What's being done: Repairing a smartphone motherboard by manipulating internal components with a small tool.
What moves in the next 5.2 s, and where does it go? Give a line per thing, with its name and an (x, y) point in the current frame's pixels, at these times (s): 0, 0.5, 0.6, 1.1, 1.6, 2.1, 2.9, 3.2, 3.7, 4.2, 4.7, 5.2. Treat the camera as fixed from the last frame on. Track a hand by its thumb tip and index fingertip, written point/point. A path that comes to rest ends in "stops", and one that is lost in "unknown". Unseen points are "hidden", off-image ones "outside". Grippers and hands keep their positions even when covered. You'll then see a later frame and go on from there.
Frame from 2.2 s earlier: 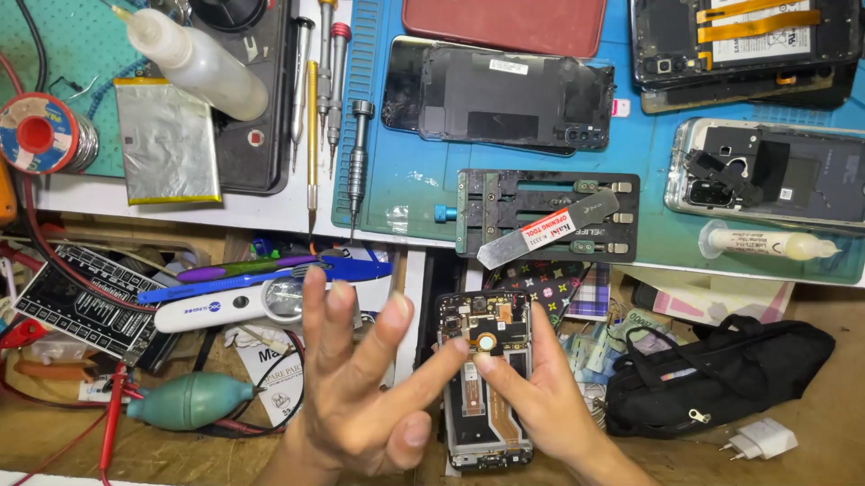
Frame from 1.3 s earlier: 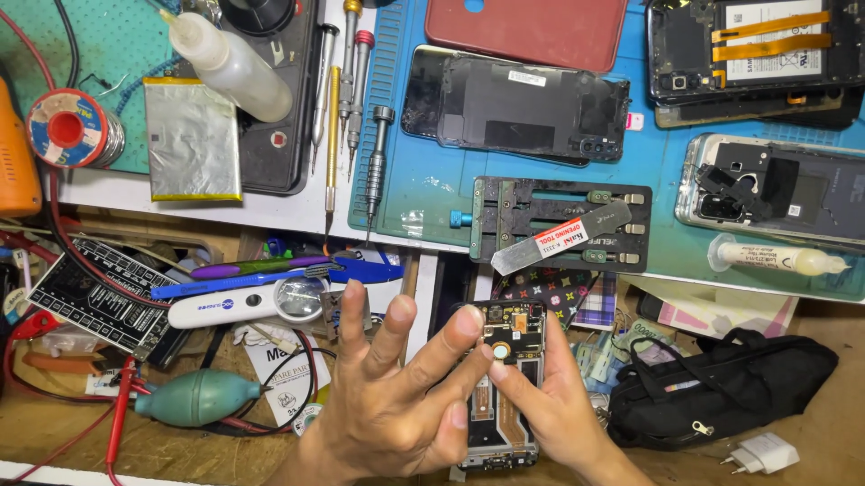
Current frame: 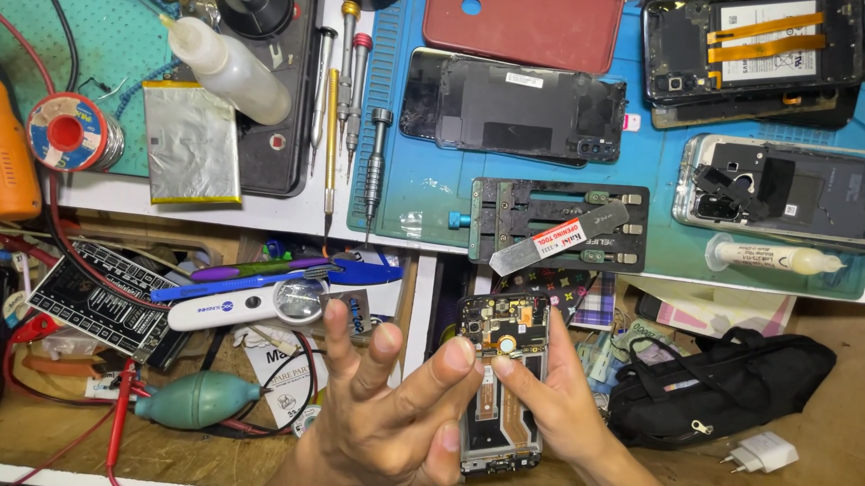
opened smartphone with exposed motherboard: (503, 381) (506, 384) (504, 383) (505, 381) (504, 383) (498, 384) (499, 382) (506, 376) (509, 376) (506, 372) (514, 364) (521, 371)
white handheld magnifier: (247, 306) (247, 306) (247, 306) (247, 306) (247, 306) (247, 306) (247, 306) (247, 306) (247, 306) (247, 306) (247, 306) (216, 313)
left hand: (448, 436)/(490, 363) (465, 403)/(508, 351) (464, 409)/(503, 352) (461, 406)/(492, 346) (458, 400)/(494, 343) (448, 396)/(481, 329) (429, 443)/(476, 376) (447, 423)/(482, 366) (460, 421)/(504, 358) (430, 421)/(474, 354) (111, 421)/(199, 302) (321, 333)/(320, 318)
right hand: (500, 357)/(508, 304) (501, 366)/(511, 310) (500, 363)/(509, 305) (496, 362)/(507, 307) (495, 363)/(505, 308) (494, 363)/(500, 313) (497, 360)/(505, 305) (504, 349)/(512, 302) (506, 353)/(515, 311) (503, 349)/(514, 301) (513, 341)/(528, 292) (520, 348)/(536, 295)

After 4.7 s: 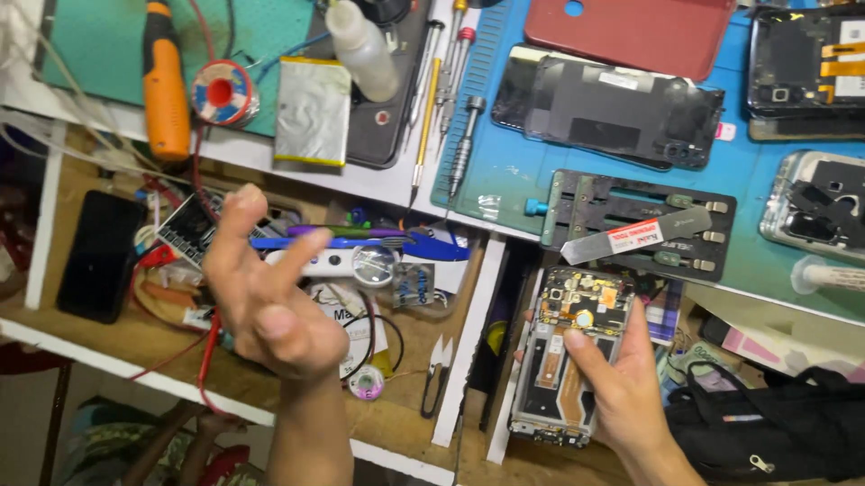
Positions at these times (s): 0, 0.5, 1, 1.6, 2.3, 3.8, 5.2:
opened smartphone with exposed motherboard: (570, 356) (579, 360) (592, 366) (601, 375) (595, 378) (594, 359) (598, 358)
white handheld magnifier: (338, 263) (305, 266) (298, 266) (315, 267) (338, 269) stops
blue cleaning brush: (331, 243) (331, 243) (288, 236) (264, 238) (316, 241) stops
left hand: (258, 316)/(319, 241) (390, 299)/(391, 285) (385, 269)/(400, 248) (357, 270)/(361, 245) (420, 309)/(421, 301) (530, 340)/(546, 321) (540, 349)/(555, 323)
right hand: (573, 333)/(592, 291) (583, 337)/(604, 291) (601, 346)/(623, 287) (593, 365)/(617, 305) (578, 377)/(598, 316) (602, 337)/(629, 286) (604, 345)/(642, 293)

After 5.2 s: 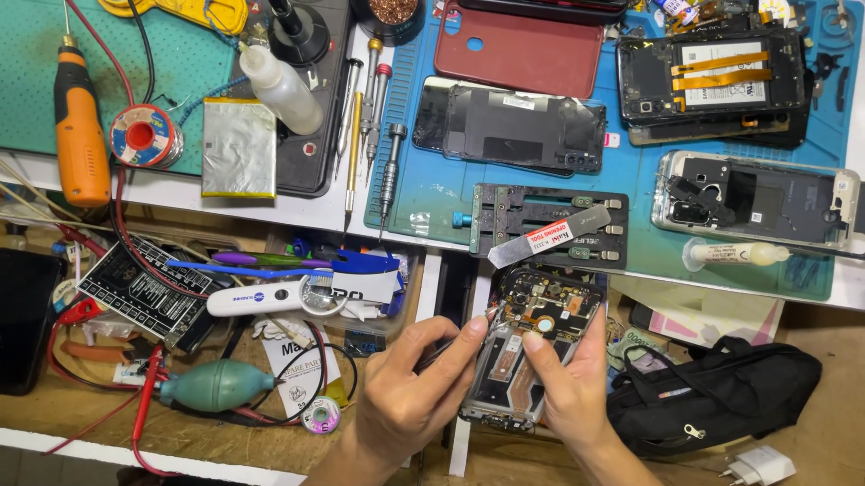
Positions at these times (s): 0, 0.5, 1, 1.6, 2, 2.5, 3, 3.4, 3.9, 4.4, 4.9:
curved metal tweezers: (449, 346) (449, 344) (458, 334) (445, 341) (444, 340) (445, 339) (440, 336) (439, 334) (440, 335) (445, 327) (439, 326)
left hand: (468, 345)/(476, 318) (468, 344)/(476, 317) (467, 342)/(471, 314) (465, 335)/(472, 306) (467, 334)/(473, 306) (465, 335)/(471, 305) (463, 334)/(472, 308) (462, 334)/(471, 308) (461, 334)/(470, 309) (460, 333)/(467, 306) (455, 327)/(462, 302)
right hand: (532, 336)/(561, 285) (530, 337)/(567, 287) (528, 335)/(555, 299) (524, 331)/(551, 285) (524, 331)/(549, 287) (523, 329)/(547, 287) (521, 330)/(544, 287) (518, 330)/(540, 286) (523, 337)/(543, 283) (557, 340)/(578, 297) (550, 336)/(559, 282)

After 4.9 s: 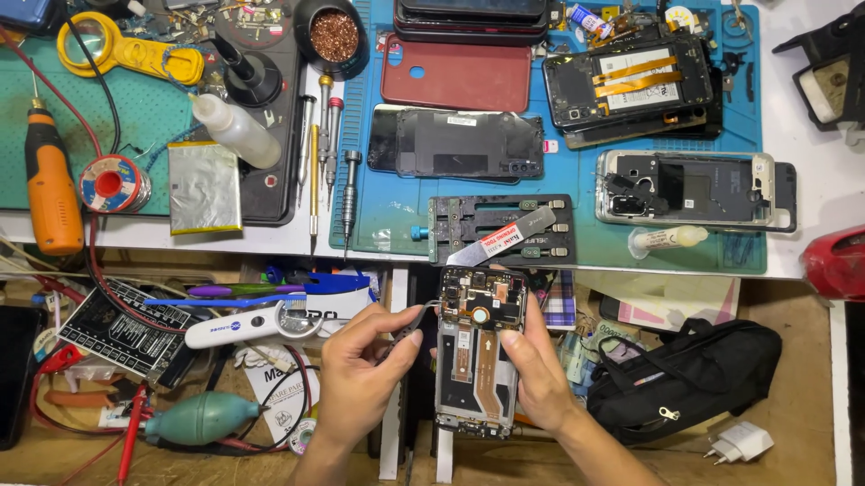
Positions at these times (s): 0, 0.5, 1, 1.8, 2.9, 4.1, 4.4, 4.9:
opened smartphone with exposed motherboard: (480, 351) (480, 346) (479, 345) (481, 342) (472, 347) (463, 353) stops
curved metal tweezers: (401, 333) (401, 332) (398, 334) (398, 341) (363, 313) (358, 305) (355, 308) (351, 307)
left hand: (417, 334)/(421, 309) (415, 336)/(419, 310) (413, 336)/(417, 312) (416, 338)/(414, 308) (366, 316)/(375, 288) (374, 310)/(390, 288) (373, 305)/(389, 288) (366, 306)/(384, 291)
right hand: (508, 333)/(517, 282) (504, 329)/(526, 262) (505, 325)/(521, 264) (507, 319)/(523, 258) (493, 319)/(503, 261) (483, 329)/(490, 276) stops

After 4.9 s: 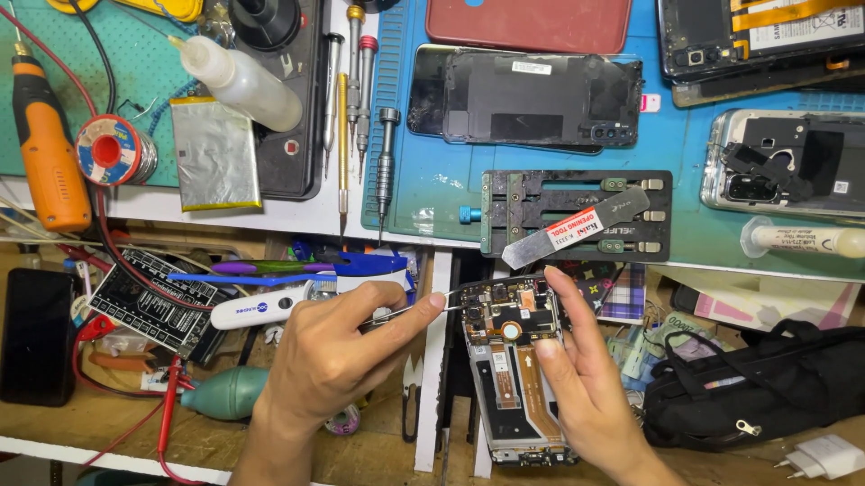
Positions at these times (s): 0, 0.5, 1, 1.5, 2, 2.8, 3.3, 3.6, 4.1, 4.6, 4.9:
opened smartphone with exposed motherboard: (518, 369) (517, 368) (518, 367) (519, 368) (521, 369) (523, 370) (529, 366) (535, 364) (529, 374) (519, 381) (519, 384)
curved metal tweezers: (393, 316) (409, 307) (411, 325) (409, 326) (409, 318) (407, 312) (385, 291) (373, 282) (394, 205) (408, 203) (408, 203)
flat metal opening tool with red label: (576, 228) (576, 228) (576, 228) (576, 228) (576, 228) (576, 228) (576, 228) (576, 228) (576, 228) (622, 211) (550, 219)
left hand: (411, 313)/(434, 298) (407, 303)/(431, 292) (413, 324)/(440, 301) (415, 321)/(438, 297) (435, 317)/(441, 288) (423, 311)/(432, 291) (410, 293)/(405, 275) (381, 285)/(373, 259) (380, 221)/(417, 189) (613, 231)/(570, 192) (566, 184)/(592, 175)
right hand: (543, 344)/(553, 275) (546, 342)/(554, 274) (547, 344)/(560, 275) (549, 345)/(562, 277) (550, 342)/(562, 272) (550, 339)/(560, 268) (553, 334)/(562, 261) (563, 334)/(579, 260) (558, 340)/(570, 264) (544, 350)/(554, 270) (542, 350)/(547, 275)

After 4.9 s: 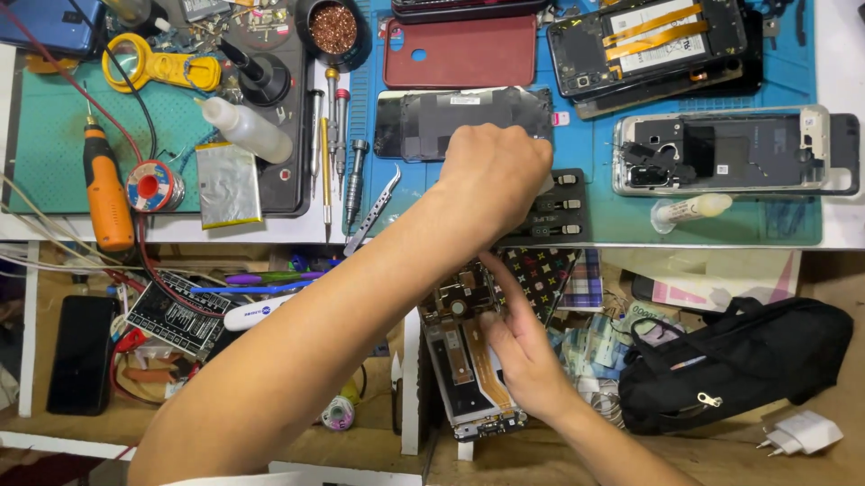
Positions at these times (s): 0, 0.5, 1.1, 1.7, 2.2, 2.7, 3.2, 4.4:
opened smartphone with exposed motherboard: (468, 346) (476, 329) stops
flat metal opening tool with red label: (473, 204) (312, 217) (357, 293) (367, 299) (380, 314) (394, 314) (370, 313) (375, 324)
left hand: (499, 183)/(521, 175) (315, 215)/(272, 178) (384, 280)/(377, 270) (402, 281)/(396, 269) (420, 281)/(406, 270) (426, 286)/(426, 278) (412, 277)/(405, 269) (420, 282)/(404, 272)
right hand: (482, 314)/(486, 255) (493, 300)/(509, 243) (492, 305)/(508, 251) (496, 310)/(514, 259) (494, 315)/(513, 262) (498, 325)/(516, 271) (496, 320)/(509, 265) (494, 315)/(513, 259)

